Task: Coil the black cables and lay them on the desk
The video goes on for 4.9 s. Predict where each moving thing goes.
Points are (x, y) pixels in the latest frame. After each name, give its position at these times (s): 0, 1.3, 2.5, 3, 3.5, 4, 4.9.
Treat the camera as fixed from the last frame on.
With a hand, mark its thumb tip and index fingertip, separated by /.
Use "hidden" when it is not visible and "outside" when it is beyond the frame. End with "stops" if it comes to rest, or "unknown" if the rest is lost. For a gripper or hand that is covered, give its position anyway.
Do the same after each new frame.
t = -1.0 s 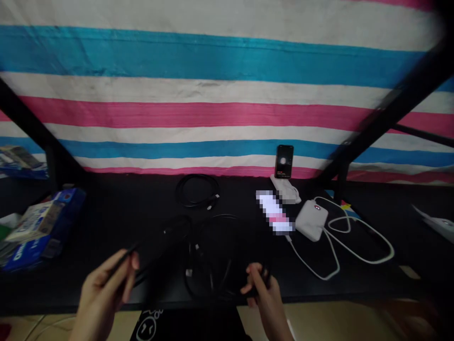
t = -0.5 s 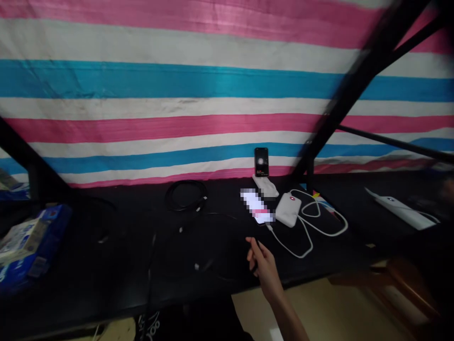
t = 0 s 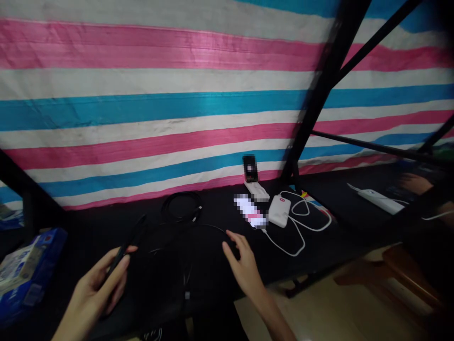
black cable with plugs: (199, 242) (192, 250) (144, 270) (138, 277) (125, 158) (192, 175) (129, 203)
black cable with plugs: (145, 254) hidden (120, 269) (118, 280) (132, 261) (88, 209) (89, 163)
right hand: (223, 246)/(223, 233) (222, 220)/(220, 215) (144, 258)/(141, 250) (122, 293)/(110, 279) (120, 144)/(130, 133) (212, 152)/(211, 145) (146, 212)/(168, 178)

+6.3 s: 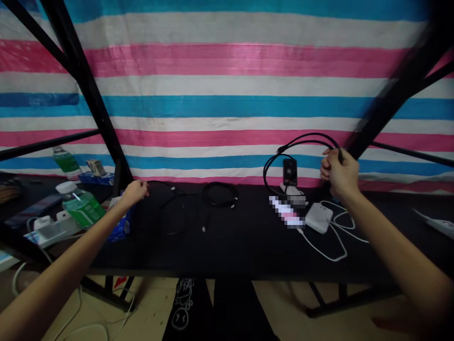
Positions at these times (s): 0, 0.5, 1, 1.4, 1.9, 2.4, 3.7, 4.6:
black cable with plugs: (298, 156) (272, 187) (244, 183) (251, 207) (256, 222) (267, 254) (222, 180) (219, 208)
black cable with plugs: (162, 207) (177, 212) (170, 210) stops
left hand: (153, 184)/(148, 187) (195, 225)/(194, 212) (232, 193)/(222, 178) (240, 224)/(241, 231) unknown
right hand: (330, 148)/(326, 155) (286, 164)/(281, 164) (255, 182)/(246, 184) (260, 184)/(252, 185) unknown

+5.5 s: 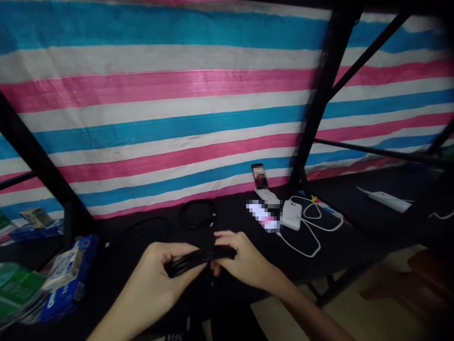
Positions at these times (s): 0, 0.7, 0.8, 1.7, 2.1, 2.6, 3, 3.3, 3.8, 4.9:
black cable with plugs: (201, 258) (212, 228) (205, 235) (197, 256) (192, 259) (195, 271) (196, 246) (195, 220) (199, 211) (199, 215)
left hand: (204, 265)/(206, 270) (202, 249)/(190, 244) (199, 249)/(209, 255) (181, 254)/(179, 244) (186, 255)/(188, 249) (177, 269)/(172, 266) (179, 244)/(172, 262) (179, 220)/(176, 236) (189, 216)/(185, 215) (146, 269)/(130, 272)
right hand: (209, 258)/(212, 267) (237, 220)/(243, 246) (230, 229)/(235, 256) (203, 258)/(202, 250) (204, 259)/(191, 253) (210, 261)/(213, 277) (211, 229)/(214, 244) (211, 207)/(207, 210) (215, 205)/(214, 199) (226, 210)/(221, 210)

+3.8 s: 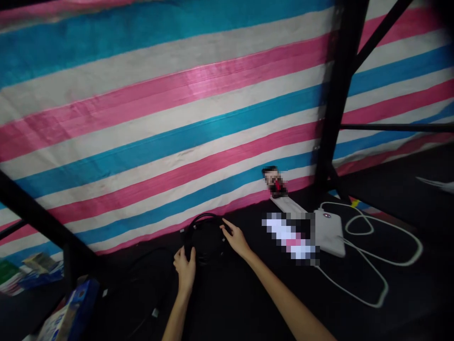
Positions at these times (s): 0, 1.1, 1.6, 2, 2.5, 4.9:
black cable with plugs: (138, 294) (138, 294) (138, 294) outside outside (196, 313)
left hand: (194, 247)/(190, 245) (140, 338)/(125, 338) outside outside unknown
right hand: (223, 229)/(222, 220) (237, 237)/(231, 237) (223, 292)/(217, 297) (241, 328)/(234, 327) outside (327, 323)/(295, 308)

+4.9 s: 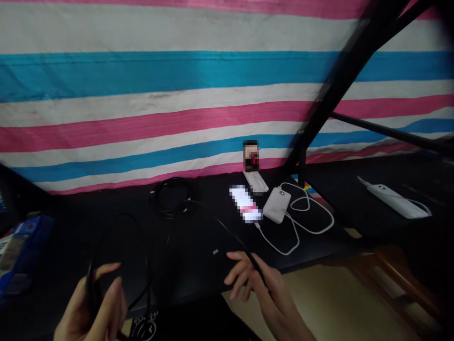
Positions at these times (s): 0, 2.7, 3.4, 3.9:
black cable with plugs: (145, 251) (133, 262) (134, 296) (99, 300)
left hand: (120, 284)/(115, 264) (103, 269)/(100, 254) (66, 335)/(85, 319) (1, 303)/(29, 267)
right hand: (246, 264)/(227, 254) (195, 277)/(188, 272) (220, 273)/(211, 264) unknown

